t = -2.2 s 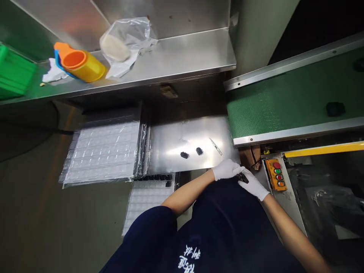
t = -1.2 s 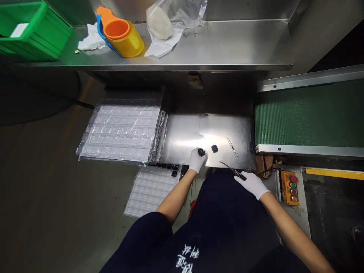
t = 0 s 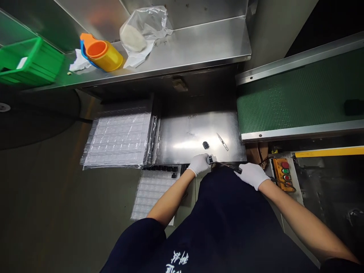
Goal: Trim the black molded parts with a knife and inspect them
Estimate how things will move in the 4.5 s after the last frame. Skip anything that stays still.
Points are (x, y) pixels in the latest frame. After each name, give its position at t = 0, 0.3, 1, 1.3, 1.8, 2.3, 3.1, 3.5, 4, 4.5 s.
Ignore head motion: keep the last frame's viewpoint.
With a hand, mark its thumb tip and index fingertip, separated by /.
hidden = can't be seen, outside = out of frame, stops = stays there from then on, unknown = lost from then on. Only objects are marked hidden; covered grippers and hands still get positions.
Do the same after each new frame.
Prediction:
black molded part: (210, 159) (206, 159) (198, 158) (190, 153) (184, 148) stops
black molded part: (206, 145) (206, 145) (206, 145) (206, 145) (205, 145) (216, 154) (216, 161) (209, 158) (211, 156) hidden
left hand: (211, 166)/(208, 162) (211, 160)/(208, 160) (199, 154)/(204, 156) (188, 148)/(195, 151) (209, 149)/(206, 143) (218, 156)/(215, 154) (217, 161)/(215, 159) (213, 159)/(211, 159) (216, 159)/(214, 158) unknown

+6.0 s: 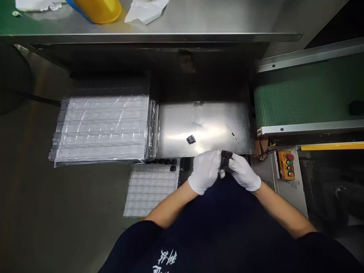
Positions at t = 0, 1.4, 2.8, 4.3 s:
black molded part: (225, 159) (215, 167) (219, 183) (212, 171)
left hand: (219, 152)/(219, 167) (218, 172)/(216, 177) (214, 174)/(211, 181) (202, 160)/(208, 167)
right hand: (227, 160)/(220, 165) (236, 159)/(246, 181) (223, 177)/(217, 169) (217, 165)/(205, 164)

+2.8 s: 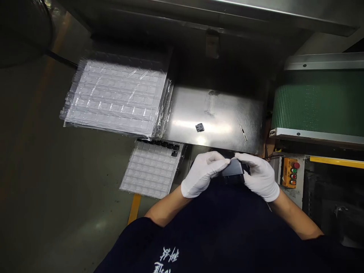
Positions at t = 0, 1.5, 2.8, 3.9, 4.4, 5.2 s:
black molded part: (233, 171) (226, 164) (257, 169) hidden hidden (170, 151)
black-handled trimming knife: hidden hidden hidden (199, 143) (200, 151) (224, 148)
left hand: (230, 160)/(223, 168) (221, 143)/(222, 154) (298, 180)/(294, 146) unknown
right hand: (235, 167)/(233, 156) (234, 152)/(224, 148) (301, 162)/(273, 163) (197, 146)/(198, 145) (192, 154)/(199, 156) (222, 149)/(220, 148)

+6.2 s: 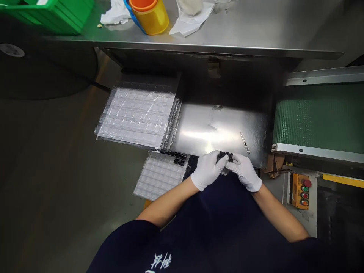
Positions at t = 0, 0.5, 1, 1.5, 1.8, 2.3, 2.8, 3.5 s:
black molded part: (225, 157) (223, 164) (224, 162) (222, 162) (228, 163) (236, 178) (228, 175) (227, 177)
left hand: (226, 157)/(219, 164) (221, 171)/(219, 172) (229, 166)/(224, 173) (229, 174)/(217, 181) (230, 170)/(219, 177) (226, 166)/(224, 174) (225, 165)/(220, 177) (229, 167)/(216, 180)
right hand: (223, 164)/(223, 163) (223, 165)/(220, 167) (231, 159)/(227, 171) (217, 172)/(232, 178) (223, 171)/(228, 170) (228, 181)/(232, 171) (233, 174)/(232, 166) (230, 176)/(228, 166)

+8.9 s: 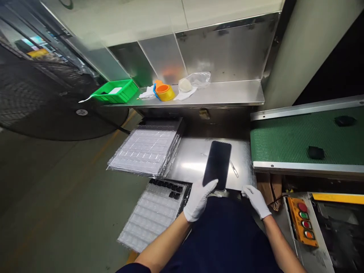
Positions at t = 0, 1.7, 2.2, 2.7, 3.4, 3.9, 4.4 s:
left hand: (217, 181)/(218, 178) (208, 223)/(208, 226) (206, 233)/(204, 212) (201, 221)/(203, 217) unknown
right hand: (239, 182)/(236, 182) (241, 199)/(241, 207) (237, 199)/(236, 204) (237, 198)/(238, 205) (237, 203)/(236, 208) (233, 200)/(233, 199) (230, 193)/(231, 194)

